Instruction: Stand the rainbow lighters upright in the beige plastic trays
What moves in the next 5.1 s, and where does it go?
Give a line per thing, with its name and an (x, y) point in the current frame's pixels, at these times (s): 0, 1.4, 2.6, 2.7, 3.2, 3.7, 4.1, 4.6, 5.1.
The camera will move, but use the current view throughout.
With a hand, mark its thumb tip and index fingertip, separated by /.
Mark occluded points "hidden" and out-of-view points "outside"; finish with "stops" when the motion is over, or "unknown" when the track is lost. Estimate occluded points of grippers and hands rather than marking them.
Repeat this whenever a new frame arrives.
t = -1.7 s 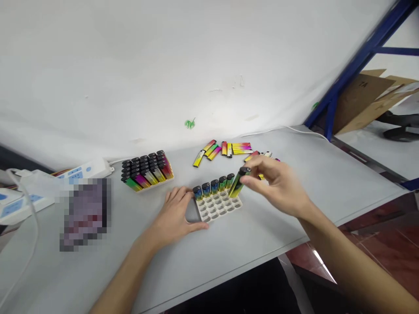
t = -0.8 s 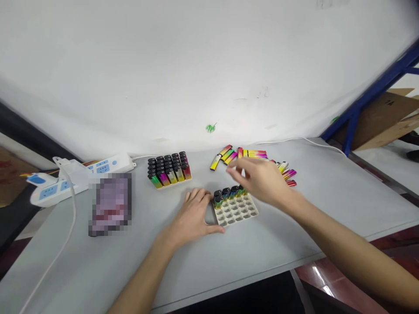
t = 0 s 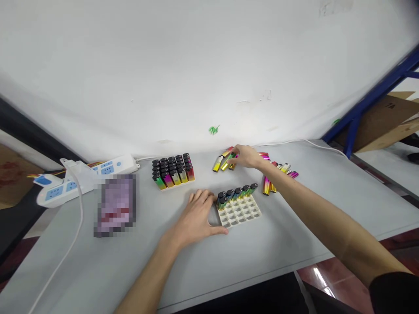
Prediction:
green and yellow lighter: (228, 160) (267, 171) (271, 176) (271, 176) (265, 191) (232, 203) stops
left hand: (232, 235)/(219, 208) (222, 208)/(214, 207) (222, 207)/(214, 207) (223, 207)/(213, 207) (226, 207)/(217, 208) (224, 211)/(220, 209) (228, 210)/(219, 208) (227, 209)/(219, 206) (230, 208)/(222, 202)
right hand: (227, 161)/(232, 155) (263, 163)/(257, 169) (271, 161)/(272, 178) (273, 159)/(269, 176) (264, 192)/(265, 188) (236, 208)/(235, 200) (236, 205)/(234, 200) (240, 203)/(241, 204) (258, 172)/(253, 178)

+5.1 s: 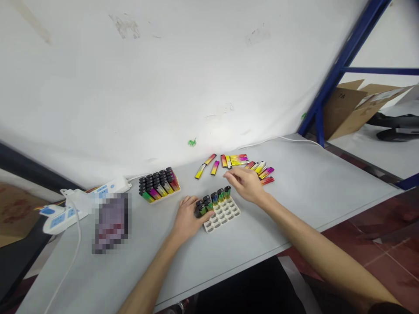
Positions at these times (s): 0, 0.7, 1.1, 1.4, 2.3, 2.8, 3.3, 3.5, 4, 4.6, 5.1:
silver and yellow lighter: hidden (262, 166) (262, 166) (262, 166) (262, 166) (262, 166) (262, 166) (262, 166) (262, 166) (269, 159) (274, 153)
right hand: (226, 174)/(225, 180) (223, 184)/(229, 193) (224, 184)/(230, 193) (226, 180)/(230, 188) (225, 184)/(225, 189) (237, 176)/(241, 173) (235, 176)/(237, 174) (229, 180)/(229, 178) (226, 186)/(226, 184) (248, 170)/(260, 161) (264, 154)/(280, 145)

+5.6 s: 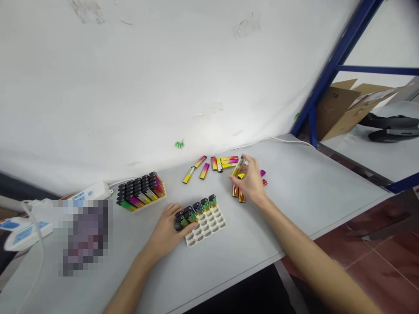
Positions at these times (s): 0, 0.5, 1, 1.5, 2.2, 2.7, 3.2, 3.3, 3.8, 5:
beige plastic tray: (206, 226) (206, 226) (199, 223) (193, 223) (193, 224) (193, 224) (193, 224) (192, 225) (190, 226) (193, 231)
green and yellow lighter: (183, 221) (183, 221) (183, 221) (175, 215) (176, 214) (175, 214) (175, 214) (173, 214) (171, 217) (170, 227)
green and yellow lighter: (191, 216) (191, 216) (191, 216) (182, 210) (183, 210) (183, 211) (182, 210) (181, 210) (178, 213) (177, 221)
silver and yellow lighter: (238, 167) (222, 184) (224, 180) (224, 180) (224, 180) (224, 180) (224, 180) (224, 180) (224, 177) (220, 196)
left hand: (195, 221)/(187, 221) (194, 222)/(188, 218) (189, 220)/(183, 220) (183, 218)/(180, 215) (185, 219)/(180, 216) (184, 219)/(180, 216) (183, 220)/(180, 214) (183, 220)/(178, 214) (181, 222)/(176, 212) (187, 228)/(180, 224)
right hand: (231, 174)/(241, 154) (215, 193)/(221, 175) (211, 196)/(212, 198) (208, 205)/(208, 203) (205, 208)/(208, 203) (203, 208)/(209, 205) (204, 209)/(206, 205) (205, 209)/(206, 205) (214, 196)/(211, 190) (217, 185)/(227, 203)

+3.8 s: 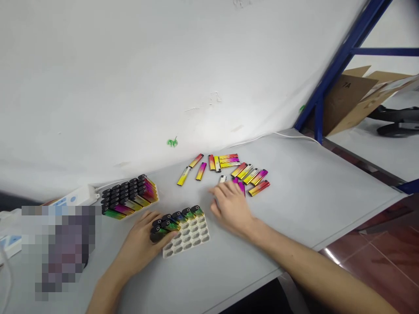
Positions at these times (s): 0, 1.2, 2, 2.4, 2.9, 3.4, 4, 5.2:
green and yellow lighter: (162, 229) (155, 243) stops
green and yellow lighter: (170, 225) (164, 236) stops
silver and yellow lighter: (222, 181) (217, 205) (217, 202) (202, 207) (183, 228) (182, 228) (178, 221) (178, 221)
left hand: (175, 231)/(170, 219) (182, 239)/(175, 233) (183, 237)/(173, 236) (183, 238)/(173, 237) (185, 243)/(177, 235) (185, 240)/(176, 236) (180, 228)/(173, 216) (178, 227)/(171, 220)
right hand: (212, 202)/(208, 194) (214, 191)/(226, 211) (216, 191)/(224, 211) (204, 208)/(207, 209) (185, 234)/(184, 223) (187, 231)/(188, 226) (226, 195)/(230, 193) (229, 192)/(236, 183)

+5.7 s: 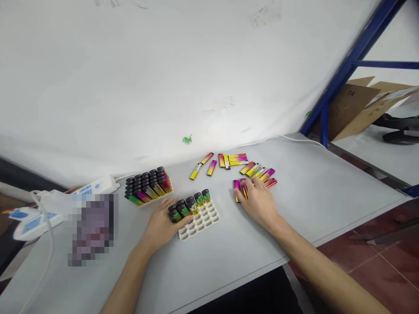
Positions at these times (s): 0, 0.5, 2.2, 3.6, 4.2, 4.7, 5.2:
purple and yellow lighter: (237, 191) (236, 190) (228, 187) (231, 192) (194, 220) (179, 223) (183, 221)
left hand: (191, 214)/(185, 210) (191, 213)/(186, 208) (195, 218)/(190, 213) (188, 223)/(184, 204) (188, 225)/(188, 212) (190, 227)/(187, 219) (190, 225)/(187, 207)
right hand: (238, 188)/(243, 187) (236, 189)/(240, 186) (228, 178)/(221, 187) (229, 179)/(229, 196) (193, 225)/(193, 215) (183, 226)/(185, 223) (244, 185)/(247, 186)

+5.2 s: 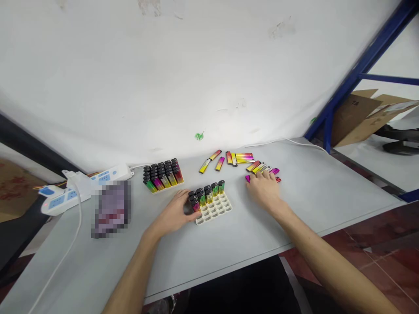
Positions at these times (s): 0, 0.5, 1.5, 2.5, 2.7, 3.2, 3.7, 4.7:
purple and yellow lighter: (251, 181) (235, 179) hidden (203, 203) stops
purple and yellow lighter: (219, 163) (219, 163) (219, 163) (219, 163) (219, 163) (220, 163) (218, 169) (239, 176)
left hand: (201, 211)/(197, 196) (200, 212)/(200, 195) (203, 210)/(199, 192) (205, 211)/(201, 188) stops
right hand: (250, 181)/(252, 182) (233, 170)/(230, 183) unknown

